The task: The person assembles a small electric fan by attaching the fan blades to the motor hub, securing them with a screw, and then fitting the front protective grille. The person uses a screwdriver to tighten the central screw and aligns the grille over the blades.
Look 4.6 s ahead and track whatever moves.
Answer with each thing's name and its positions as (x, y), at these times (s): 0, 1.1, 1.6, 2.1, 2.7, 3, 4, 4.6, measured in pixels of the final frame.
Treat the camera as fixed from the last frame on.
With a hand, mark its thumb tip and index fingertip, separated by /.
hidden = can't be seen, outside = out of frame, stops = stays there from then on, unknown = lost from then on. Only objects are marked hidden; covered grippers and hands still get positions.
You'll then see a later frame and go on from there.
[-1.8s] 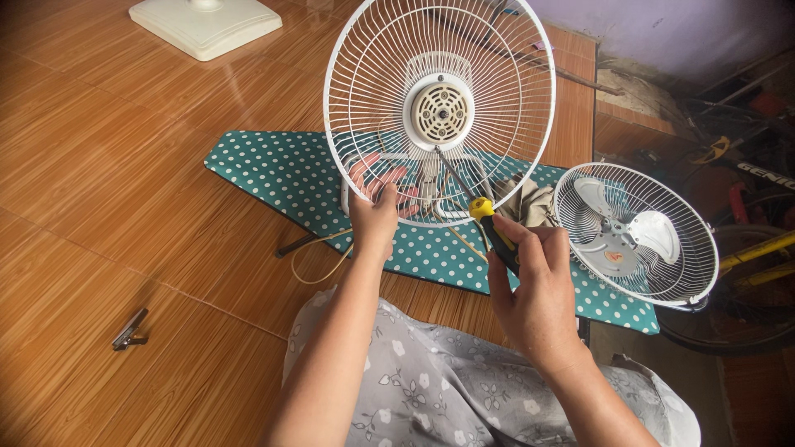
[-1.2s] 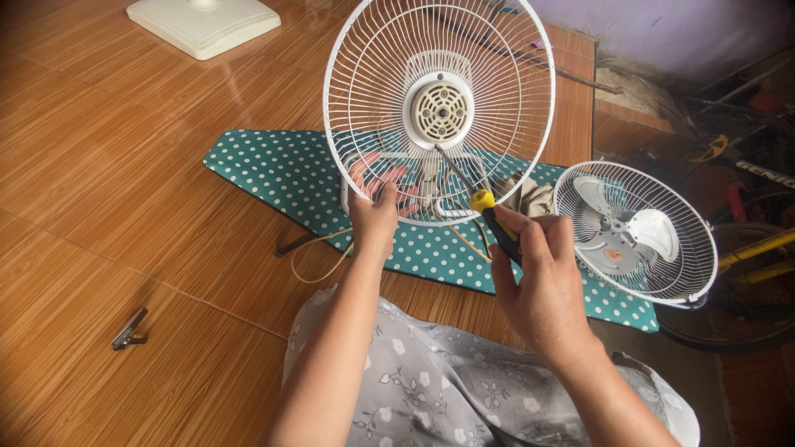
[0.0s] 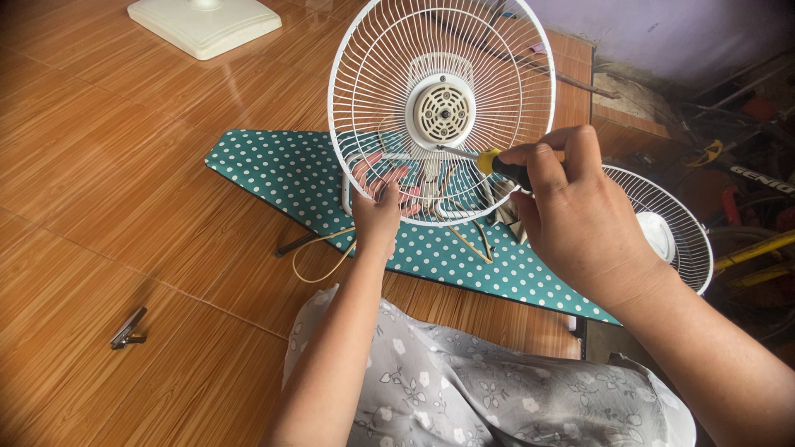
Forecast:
right hand: (514, 201)/(514, 155) (521, 183)/(529, 130) (517, 190)/(531, 135) (530, 181)/(535, 133) (520, 172)/(542, 134) (508, 192)/(520, 140) (510, 194)/(527, 141) (531, 164)/(546, 131)

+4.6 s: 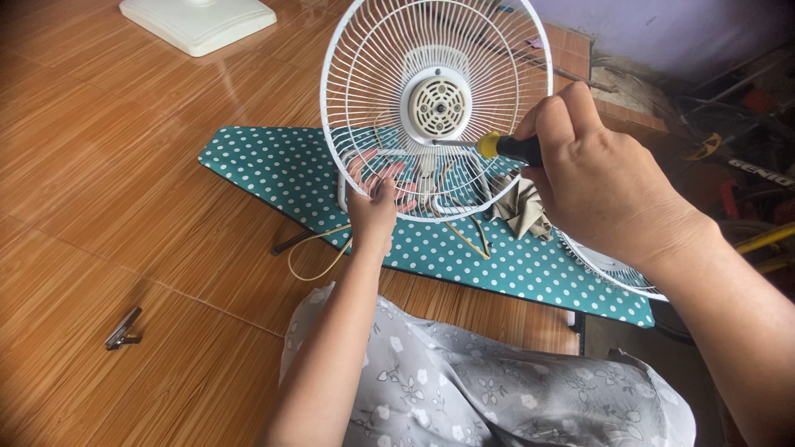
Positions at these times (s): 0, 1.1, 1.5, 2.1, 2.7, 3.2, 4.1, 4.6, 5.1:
right hand: (526, 157)/(541, 123) (509, 147)/(544, 121) (502, 157)/(542, 130) (512, 147)/(524, 125) (501, 173)/(519, 130) (485, 198)/(498, 141) (513, 161)/(537, 142) (504, 173)/(517, 140) (499, 182)/(509, 146)

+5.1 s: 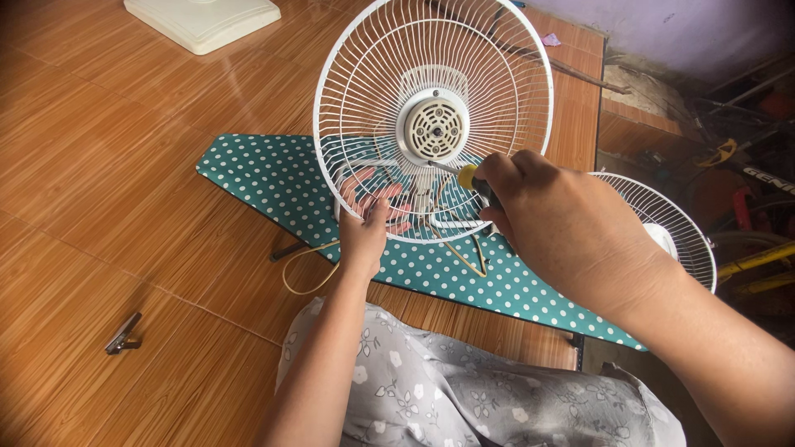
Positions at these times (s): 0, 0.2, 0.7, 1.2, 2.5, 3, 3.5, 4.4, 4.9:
yellow and black screwdriver: (470, 178) (469, 176) (473, 177) (465, 175) (580, 211) (542, 270) (524, 236) (515, 244) (515, 244)
metal three-blade fan propeller: hidden hidden hidden hidden (608, 235) (608, 235) (608, 235) (600, 237) (657, 222)
left hand: (384, 198)/(371, 172) (384, 199)/(370, 172) (384, 199)/(369, 172) (381, 197)/(367, 169) (386, 201)/(357, 177) (428, 246)/(390, 226) (498, 267)/(479, 248) (543, 267)/(528, 246) (547, 272)/(536, 249)
right hand: (488, 214)/(500, 177) (488, 212)/(496, 171) (483, 205)/(492, 172) (480, 217)/(490, 167) (611, 254)/(629, 222) (546, 296)/(557, 277) (525, 272)/(527, 242) (592, 259)/(616, 252) (654, 256)/(654, 249)

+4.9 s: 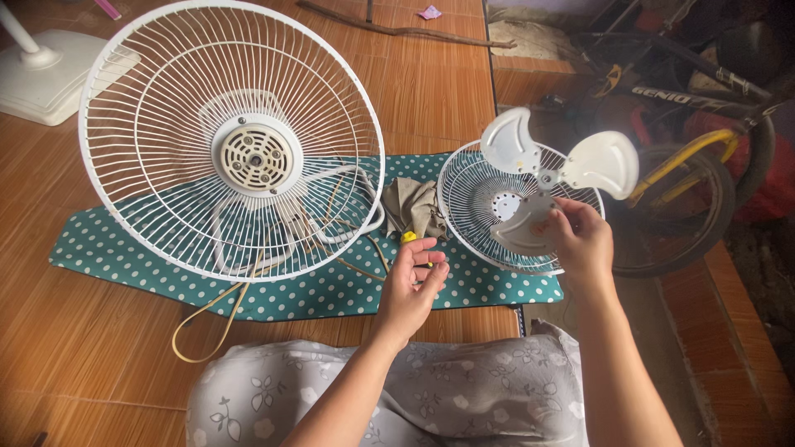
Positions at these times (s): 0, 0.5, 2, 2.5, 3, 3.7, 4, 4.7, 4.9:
metal three-blade fan propeller: (548, 179) (426, 238) (443, 147) (400, 158) (397, 149) (389, 145) (389, 142) (393, 153) (395, 155)
white fan body with motor and rear grille: (256, 159) (256, 159) (256, 159) (265, 150) (269, 159) (268, 159) (273, 158) stops
left hand: (445, 266)/(434, 243) (352, 282)/(325, 241) (282, 188)/(257, 160) (280, 162)/(265, 161) (291, 167)/(269, 163) (277, 167)/(268, 160) (285, 166)/(269, 155) (299, 174)/(244, 134) (300, 176)/(243, 135)
right hand: (554, 213)/(554, 206) (447, 247)/(450, 239) (437, 178)/(434, 171) (403, 181)/(408, 169) (398, 179)/(403, 167) (391, 178)/(394, 165) (389, 173)/(392, 164) (394, 181)/(397, 170) (395, 183)/(398, 172)

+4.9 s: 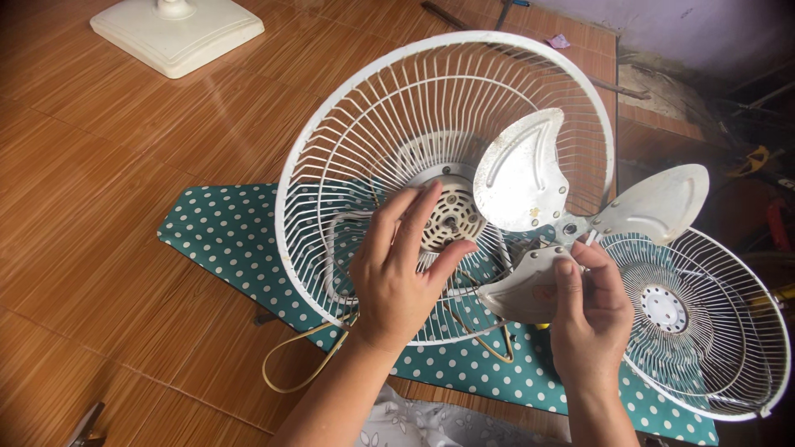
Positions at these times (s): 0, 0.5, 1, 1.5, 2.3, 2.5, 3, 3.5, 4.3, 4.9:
metal three-blade fan propeller: (570, 230) (570, 246) (575, 253) (475, 302) (449, 269) (449, 266) (443, 263) (449, 262) (445, 265) (459, 268)
white fan body with motor and rear grille: (447, 217) (450, 231) (452, 240) stops
left hand: (480, 246)/(435, 185) (477, 255)/(437, 202) (476, 269)/(437, 215) (452, 341)/(401, 235) (441, 279)/(411, 233) (447, 277)/(428, 258) (440, 273)/(410, 249) (444, 272)/(413, 249) (430, 270)/(415, 254) (454, 254)/(428, 236)
right hand: (565, 265)/(567, 249) (564, 277)/(566, 261) (568, 285)/(568, 268) (484, 313)/(488, 302) (450, 293)/(455, 278) (452, 293)/(457, 277) (449, 301)/(451, 281) (453, 299)/(455, 280) (445, 304)/(452, 284) (479, 288)/(515, 261)

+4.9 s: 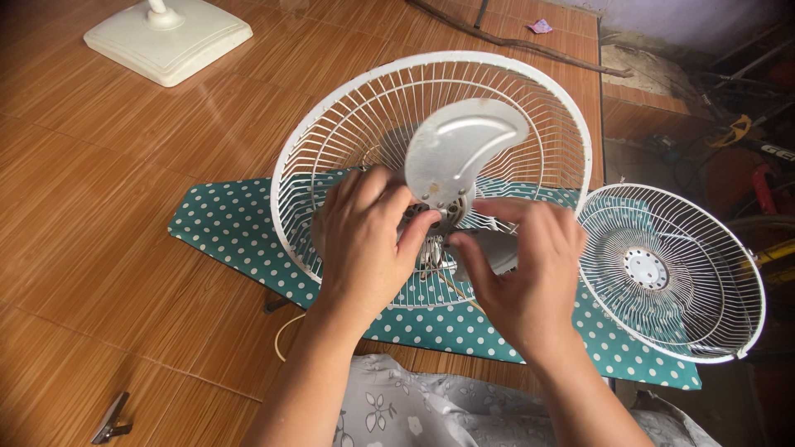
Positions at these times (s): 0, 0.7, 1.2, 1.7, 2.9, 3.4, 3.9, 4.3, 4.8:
metal three-blade fan propeller: (442, 226) (435, 239) (471, 273) (480, 284) (429, 238) (433, 233) (433, 232) stops
white fan body with motor and rear grille: (437, 202) (437, 202) (437, 202) (427, 206) (422, 196) stops
left hand: (437, 215)/(414, 201) (407, 256)/(329, 225) (291, 258)/(312, 224) (429, 228)/(434, 213) (414, 254)/(403, 232) (425, 234)/(420, 219) (427, 235)/(420, 228) (424, 237)/(419, 229) (418, 231)/(409, 228)
right hand: (460, 243)/(487, 214) (454, 246)/(459, 233) (480, 278)/(480, 269) (485, 297)/(483, 280) (437, 250)/(445, 245) (436, 249)/(446, 243) (438, 250)/(448, 243) (436, 250)/(443, 241) (434, 247)/(444, 234)

